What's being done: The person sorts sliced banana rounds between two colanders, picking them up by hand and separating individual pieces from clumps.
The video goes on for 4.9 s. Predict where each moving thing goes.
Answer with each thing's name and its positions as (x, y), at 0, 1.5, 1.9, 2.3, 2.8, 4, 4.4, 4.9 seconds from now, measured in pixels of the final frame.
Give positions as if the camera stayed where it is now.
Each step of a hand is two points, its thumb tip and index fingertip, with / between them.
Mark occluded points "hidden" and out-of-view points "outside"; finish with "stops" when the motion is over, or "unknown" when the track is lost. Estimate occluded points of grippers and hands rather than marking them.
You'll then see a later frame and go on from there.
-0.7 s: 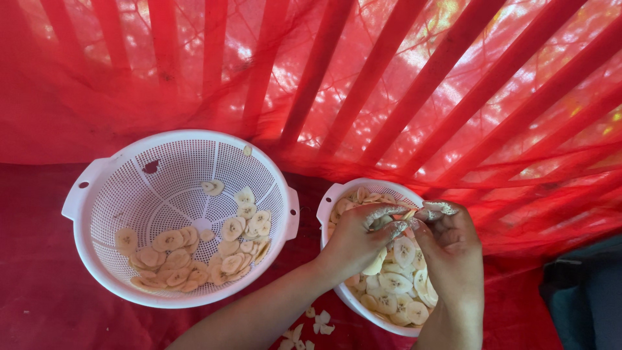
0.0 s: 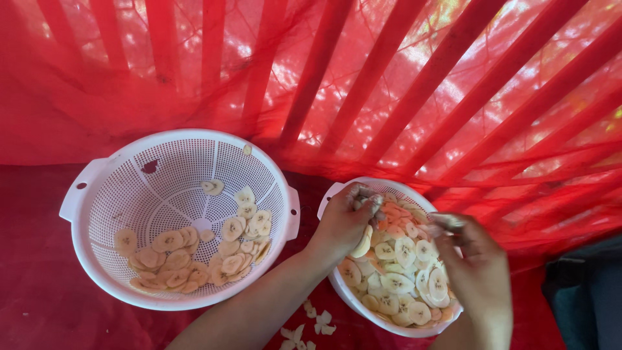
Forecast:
small clump of banana slices: (363, 240) (404, 209) (394, 207) (397, 210) (397, 209) (387, 217) hidden hidden
left hand: (378, 200)/(381, 200) (389, 211)/(399, 189) (382, 202)/(387, 186) (387, 204)/(393, 187) (385, 205)/(390, 190) (382, 196)/(400, 186) (359, 241)/(377, 214) (298, 213)/(316, 204)
right hand: (432, 230)/(436, 217) (436, 218)/(437, 203) (413, 231)/(416, 207) (433, 217)/(437, 204) (409, 232)/(414, 208) (454, 225)/(461, 215) (456, 218)/(463, 210) (455, 216)/(460, 207)

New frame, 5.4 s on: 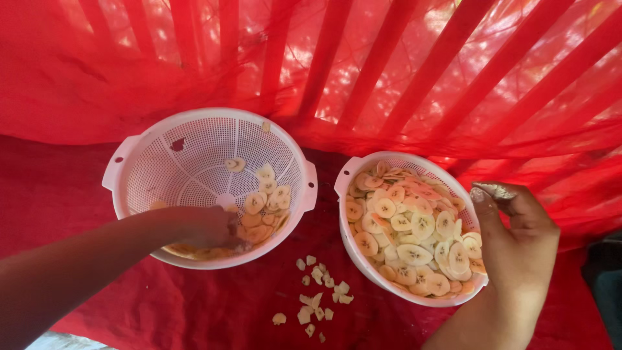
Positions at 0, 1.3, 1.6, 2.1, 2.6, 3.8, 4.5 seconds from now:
handful of banana slices: (216, 239) (391, 174) (406, 186) (399, 181) (398, 187) (384, 178) (397, 187)
left hand: (243, 244)/(232, 238) (383, 163)/(386, 145) (404, 183)/(409, 172) (395, 195)/(395, 168) (403, 201)/(404, 178) (412, 195)/(406, 171) (403, 190)/(404, 168)
right hand: (480, 194)/(484, 185) (412, 195)/(421, 170) (466, 190)/(466, 175) (424, 218)/(430, 190) (424, 208)/(431, 195) (441, 196)/(442, 184) (457, 193)/(463, 182)

